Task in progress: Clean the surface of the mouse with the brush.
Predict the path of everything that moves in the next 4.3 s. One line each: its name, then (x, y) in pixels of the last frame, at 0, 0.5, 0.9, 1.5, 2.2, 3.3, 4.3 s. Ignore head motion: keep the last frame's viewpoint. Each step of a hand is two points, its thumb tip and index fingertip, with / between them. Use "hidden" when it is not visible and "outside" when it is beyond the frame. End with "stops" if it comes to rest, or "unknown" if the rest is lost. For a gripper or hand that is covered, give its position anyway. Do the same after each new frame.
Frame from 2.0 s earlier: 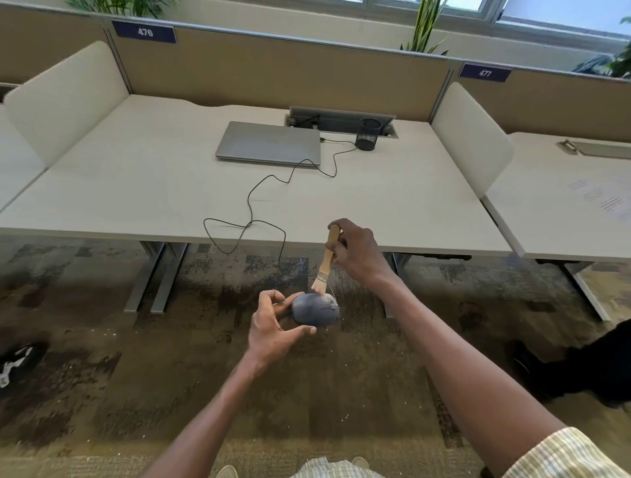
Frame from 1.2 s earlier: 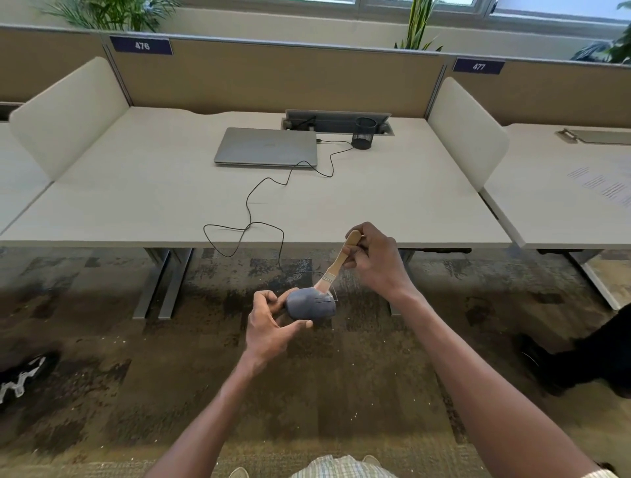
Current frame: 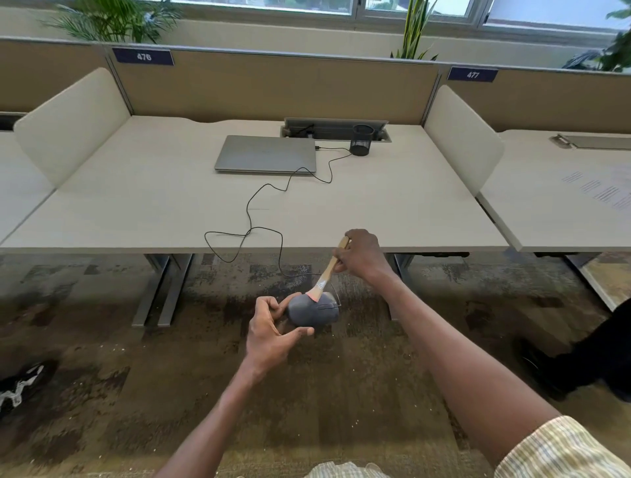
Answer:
dark gray wired mouse: (314, 309) (313, 307) (309, 307) (310, 301) (317, 305) (314, 294) (308, 291)
small wooden-handled brush: (329, 268) (330, 261) (346, 260) (360, 269) (356, 266) (354, 260) (355, 275)
left hand: (313, 329)/(277, 310) (311, 329)/(276, 308) (307, 328)/(273, 311) (309, 326)/(276, 305) (315, 326)/(283, 307) (307, 315)/(280, 297) (302, 313)/(276, 297)
right hand: (338, 250)/(343, 247) (338, 240)/(344, 227) (365, 244)/(360, 232) (378, 258)/(375, 248) (370, 251)/(368, 239) (371, 249)/(362, 241) (372, 264)/(368, 256)

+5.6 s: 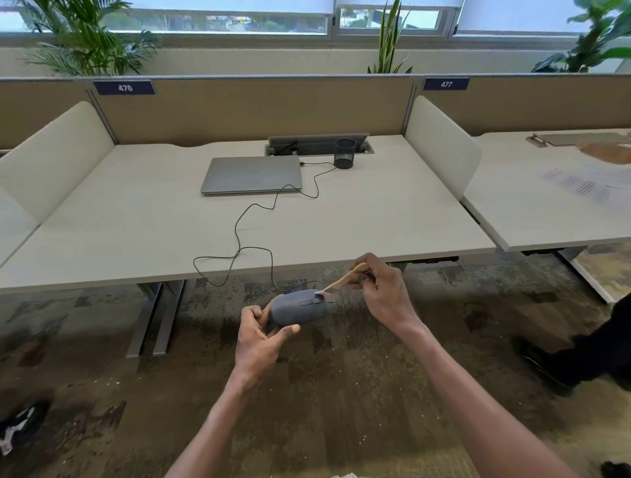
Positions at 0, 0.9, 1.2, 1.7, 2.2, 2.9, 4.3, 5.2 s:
dark gray wired mouse: (297, 307) (303, 299) (310, 302) (315, 308) (310, 307) (301, 292) (296, 285) (298, 286)
small wooden-handled brush: (343, 280) (351, 264) (338, 256) (294, 269) (276, 277) (307, 270) (365, 266) (359, 275)
left hand: (294, 329)/(266, 316) (298, 322)/(271, 307) (304, 325)/(277, 308) (309, 331)/(278, 312) (308, 322)/(273, 306) (301, 309)/(263, 297) (291, 307)/(260, 298) (292, 309)/(263, 295)
right hand: (365, 277)/(354, 270) (363, 251)/(362, 240) (345, 234)/(347, 213) (298, 245)/(283, 229) (281, 259)/(265, 258) (314, 259)/(314, 252) (380, 254)/(382, 247) (380, 266)/(372, 262)

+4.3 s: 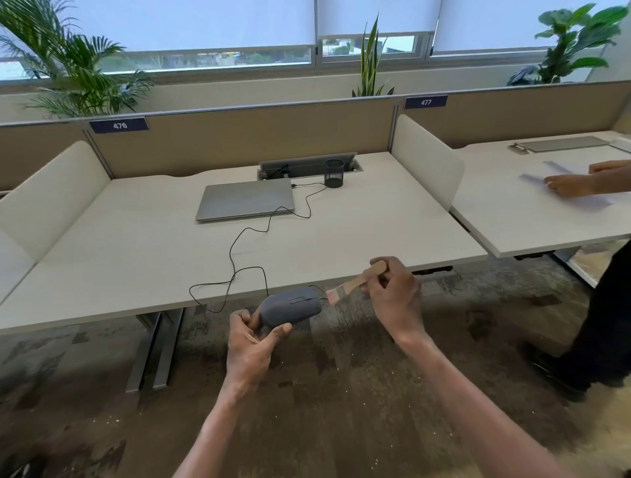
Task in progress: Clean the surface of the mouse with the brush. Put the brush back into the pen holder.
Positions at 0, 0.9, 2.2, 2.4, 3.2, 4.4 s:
dark gray wired mouse: (291, 306) (292, 307) (302, 298) (305, 294) (348, 284) (315, 221)
small wooden-handled brush: (357, 282) (351, 292) (336, 267) (348, 281) (416, 267) (384, 210)
left hand: (287, 329)/(256, 322) (287, 330)/(259, 319) (300, 320)/(267, 309) (307, 316)/(276, 304) (352, 305)/(320, 277) (324, 230)/(294, 226)
right hand: (370, 270)/(372, 262) (371, 281)/(362, 278) (347, 258)/(343, 249) (357, 273)/(351, 266) (420, 275)/(411, 264) (391, 213)/(388, 207)

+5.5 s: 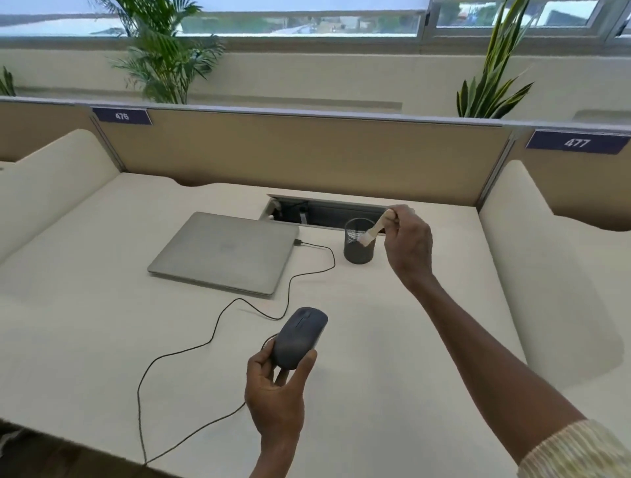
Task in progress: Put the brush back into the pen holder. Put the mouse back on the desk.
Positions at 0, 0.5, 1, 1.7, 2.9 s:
dark gray wired mouse: (300, 337) (317, 331) (324, 333) (319, 322) (331, 353)
small wooden-handled brush: (378, 228) (365, 225) (362, 235) stops
left hand: (312, 357)/(278, 342) (342, 357)/(303, 338) (342, 358)/(306, 340) (332, 338)/(301, 328) (314, 367)/(318, 352)
right hand: (394, 217)/(390, 219) (378, 215)/(372, 213) (371, 220)/(369, 219) (360, 292)/(355, 296) (341, 361)/(345, 341)

